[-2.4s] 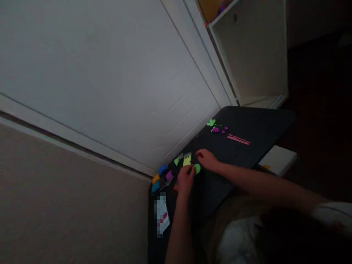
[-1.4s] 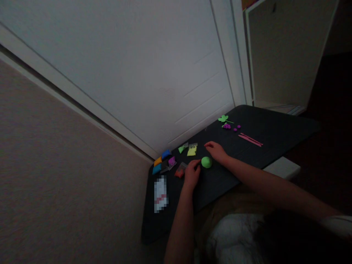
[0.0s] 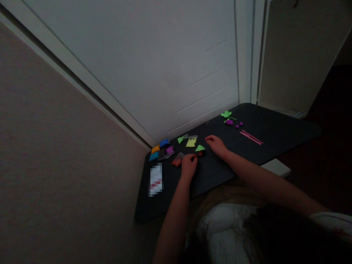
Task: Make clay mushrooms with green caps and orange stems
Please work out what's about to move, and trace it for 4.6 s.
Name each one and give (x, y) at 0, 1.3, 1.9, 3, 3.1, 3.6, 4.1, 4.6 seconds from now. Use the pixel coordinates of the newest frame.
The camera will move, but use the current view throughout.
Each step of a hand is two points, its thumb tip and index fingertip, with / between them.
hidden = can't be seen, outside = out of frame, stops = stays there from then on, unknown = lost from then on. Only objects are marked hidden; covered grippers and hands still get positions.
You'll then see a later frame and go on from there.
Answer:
left hand: (196, 158)/(198, 156) (200, 151)/(200, 147) (198, 151)/(198, 148) (199, 151)/(197, 147) (199, 151)/(197, 147) (198, 150)/(197, 147) stops
right hand: (208, 140)/(205, 140) (202, 143)/(201, 144) stops

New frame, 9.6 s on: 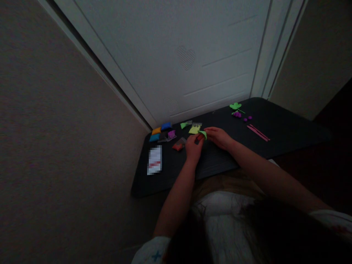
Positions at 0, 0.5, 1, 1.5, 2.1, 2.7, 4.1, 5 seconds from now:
left hand: (203, 139)/(201, 134) (202, 139)/(201, 135) (202, 138)/(201, 135) (202, 138)/(201, 135) (202, 138)/(200, 133) (202, 138)/(200, 134) (193, 134)/(195, 132) (195, 135)/(196, 136)

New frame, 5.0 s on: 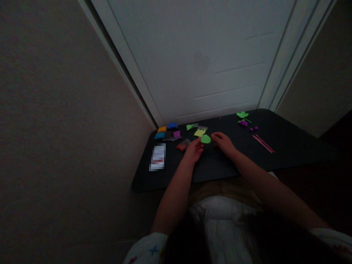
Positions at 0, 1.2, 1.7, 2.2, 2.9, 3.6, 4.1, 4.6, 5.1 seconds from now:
green-capped clay mushroom with orange stem: (205, 139) (207, 137) (207, 141) (207, 143) (207, 146) stops
right hand: (212, 136)/(211, 136) (212, 136)/(212, 136) (211, 138)/(212, 138) (210, 139)/(211, 141) (209, 141)/(210, 142) stops

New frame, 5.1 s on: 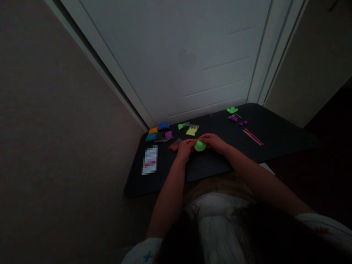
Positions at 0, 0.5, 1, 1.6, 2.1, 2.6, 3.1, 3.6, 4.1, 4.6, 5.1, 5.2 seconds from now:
green-capped clay mushroom with orange stem: (200, 146) (195, 143) (198, 136) stops
left hand: (197, 140)/(197, 142) (193, 137)/(193, 141) (193, 137)/(193, 136) (198, 141)/(197, 136) stops
right hand: (199, 140)/(198, 141) (198, 142)/(197, 138) (203, 133)/(200, 133) stops

